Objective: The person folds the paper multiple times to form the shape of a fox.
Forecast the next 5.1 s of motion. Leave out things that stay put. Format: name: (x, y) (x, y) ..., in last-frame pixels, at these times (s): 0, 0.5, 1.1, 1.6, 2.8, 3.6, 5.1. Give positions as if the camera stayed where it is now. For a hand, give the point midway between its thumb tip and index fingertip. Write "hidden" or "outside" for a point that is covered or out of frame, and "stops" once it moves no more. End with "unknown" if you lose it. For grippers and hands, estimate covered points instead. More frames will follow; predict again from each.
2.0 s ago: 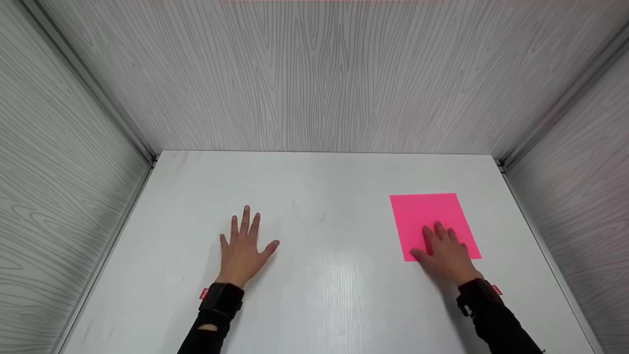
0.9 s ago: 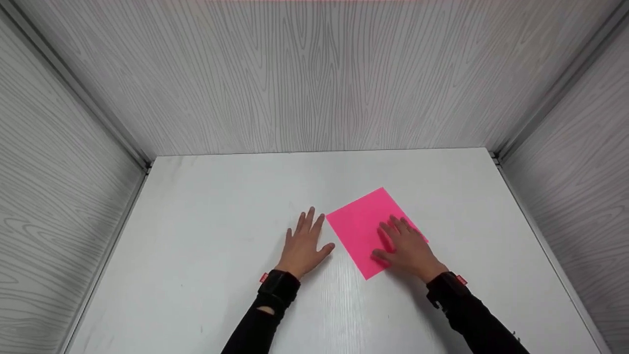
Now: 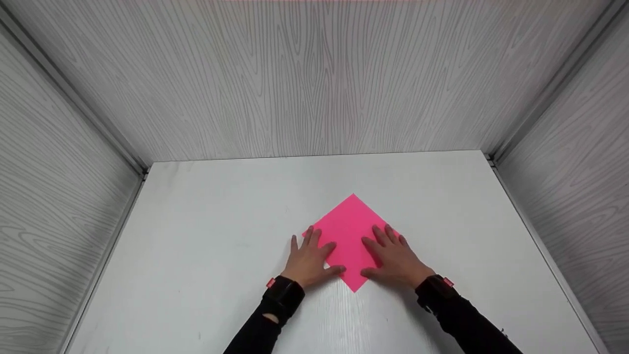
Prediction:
pink origami paper: (354, 238) (342, 243) stops
left hand: (335, 251) (326, 258) (329, 261) (329, 261) (329, 261) (328, 263) (324, 267)
right hand: (361, 250) (349, 254) (350, 256) (347, 230) (332, 205) (335, 214) (350, 258)

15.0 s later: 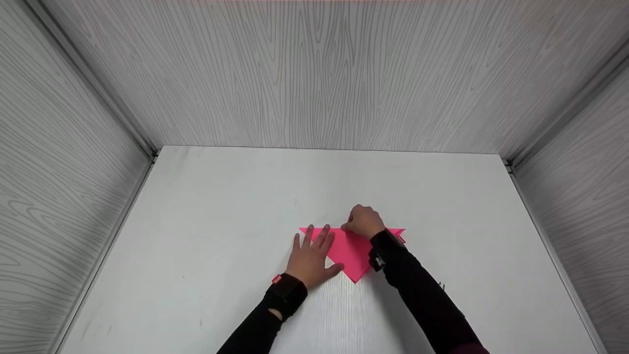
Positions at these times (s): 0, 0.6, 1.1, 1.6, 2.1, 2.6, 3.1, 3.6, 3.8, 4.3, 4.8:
right hand: (343, 222) (366, 223) (384, 223) (402, 224) (409, 224) (361, 222) (343, 224) (354, 222) (363, 222) (387, 223) (406, 224)

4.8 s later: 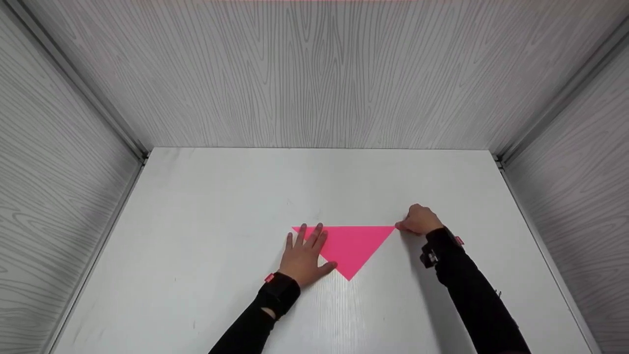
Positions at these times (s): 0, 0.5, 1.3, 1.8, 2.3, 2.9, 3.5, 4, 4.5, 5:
right hand: (398, 221) (377, 219) (349, 228) (349, 228) (349, 227) (349, 227) (351, 234) (353, 233) (353, 230) (358, 223)

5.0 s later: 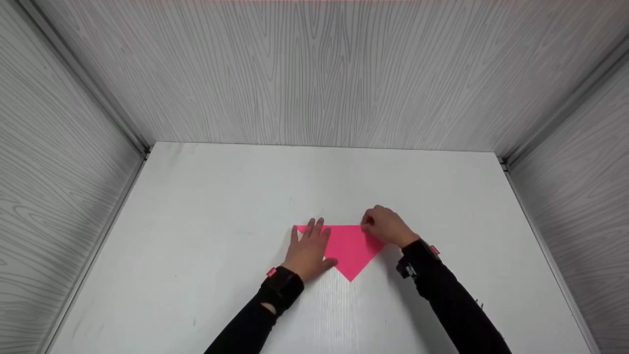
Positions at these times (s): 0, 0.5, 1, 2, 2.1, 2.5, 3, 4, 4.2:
pink origami paper: (348, 244) (344, 237) (346, 229) (352, 234) (349, 235) (345, 237) (343, 238) (337, 234) (334, 233)
left hand: (329, 239) (331, 213) (334, 215) (340, 219) (338, 219) (332, 221) (330, 222) (324, 218) (323, 217)
right hand: (361, 223) (360, 219) (362, 214) (349, 219) (352, 219) (360, 223) (365, 221) (386, 221) (392, 219)

